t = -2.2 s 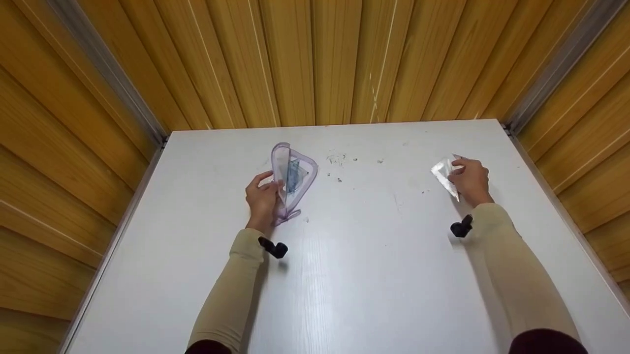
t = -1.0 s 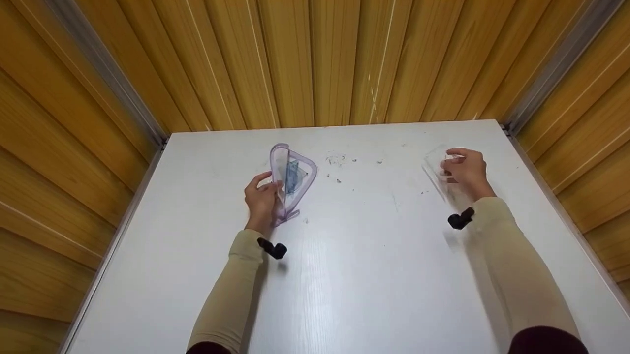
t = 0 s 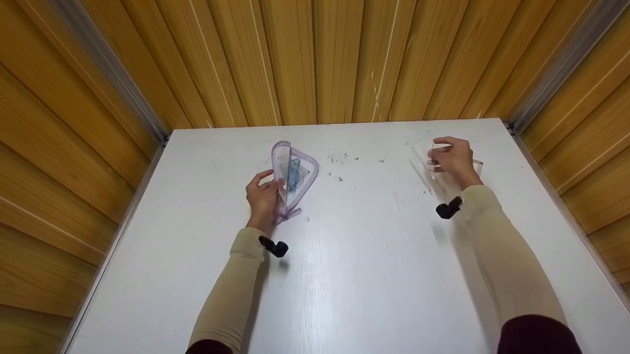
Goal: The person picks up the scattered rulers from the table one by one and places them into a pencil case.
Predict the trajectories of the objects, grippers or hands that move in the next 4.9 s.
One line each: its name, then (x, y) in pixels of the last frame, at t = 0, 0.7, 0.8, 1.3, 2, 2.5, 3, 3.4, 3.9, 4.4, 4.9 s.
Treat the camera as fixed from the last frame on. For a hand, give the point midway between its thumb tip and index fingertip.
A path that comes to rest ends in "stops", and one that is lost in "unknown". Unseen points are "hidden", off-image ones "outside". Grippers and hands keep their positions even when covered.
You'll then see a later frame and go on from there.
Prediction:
clear triangle ruler: (424, 155) (403, 151) (398, 150) (378, 150) (350, 153) (333, 156) (314, 160) (302, 165) (297, 170) stops
right hand: (436, 150) (413, 145) (409, 145) (389, 145) (360, 148) (343, 151) (325, 157) (312, 162) (306, 166) stops

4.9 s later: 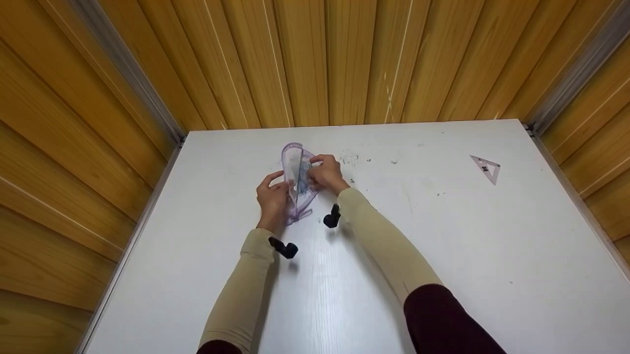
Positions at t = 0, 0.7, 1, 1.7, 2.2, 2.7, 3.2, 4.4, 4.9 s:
right hand: (315, 171) (314, 171) (315, 171) (318, 170) (322, 166) (328, 164) (330, 162) (361, 146) (387, 138)

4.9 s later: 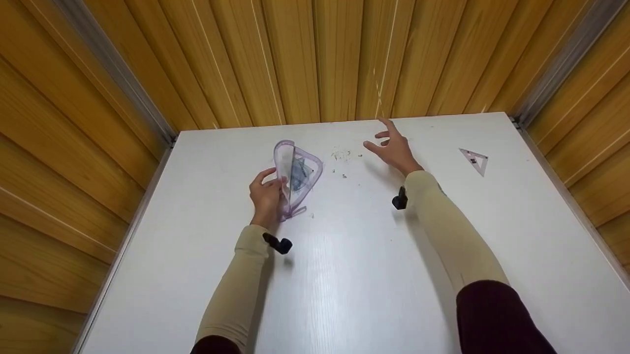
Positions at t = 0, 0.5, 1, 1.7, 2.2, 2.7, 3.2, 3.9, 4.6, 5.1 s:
right hand: (377, 133) (399, 131) (418, 130) (454, 133) (472, 142) (480, 149) (486, 153) (484, 160) (482, 160) (488, 159)

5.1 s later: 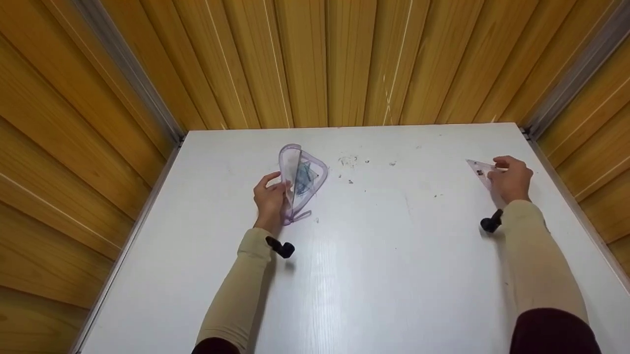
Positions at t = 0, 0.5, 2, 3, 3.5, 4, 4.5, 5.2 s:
purple-tinted triangle ruler: (482, 171) (482, 170) (477, 164) (472, 161) (465, 160) (455, 159) (440, 158) (420, 154)
right hand: (497, 169) (496, 170) (493, 160) (487, 157) (481, 156) (470, 155) (455, 154) (436, 151)

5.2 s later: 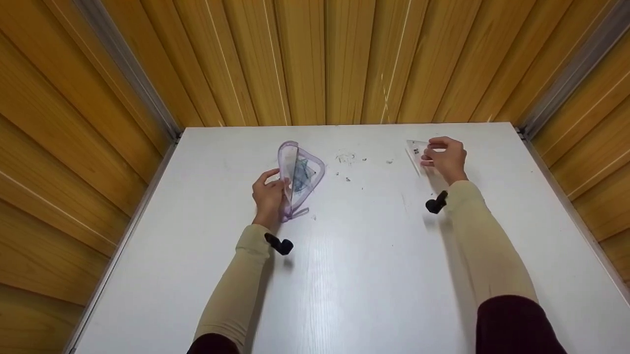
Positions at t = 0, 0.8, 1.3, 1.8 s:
purple-tinted triangle ruler: (417, 152) (395, 153) (380, 155) (366, 157)
right hand: (433, 150) (410, 150) (394, 152) (379, 153)

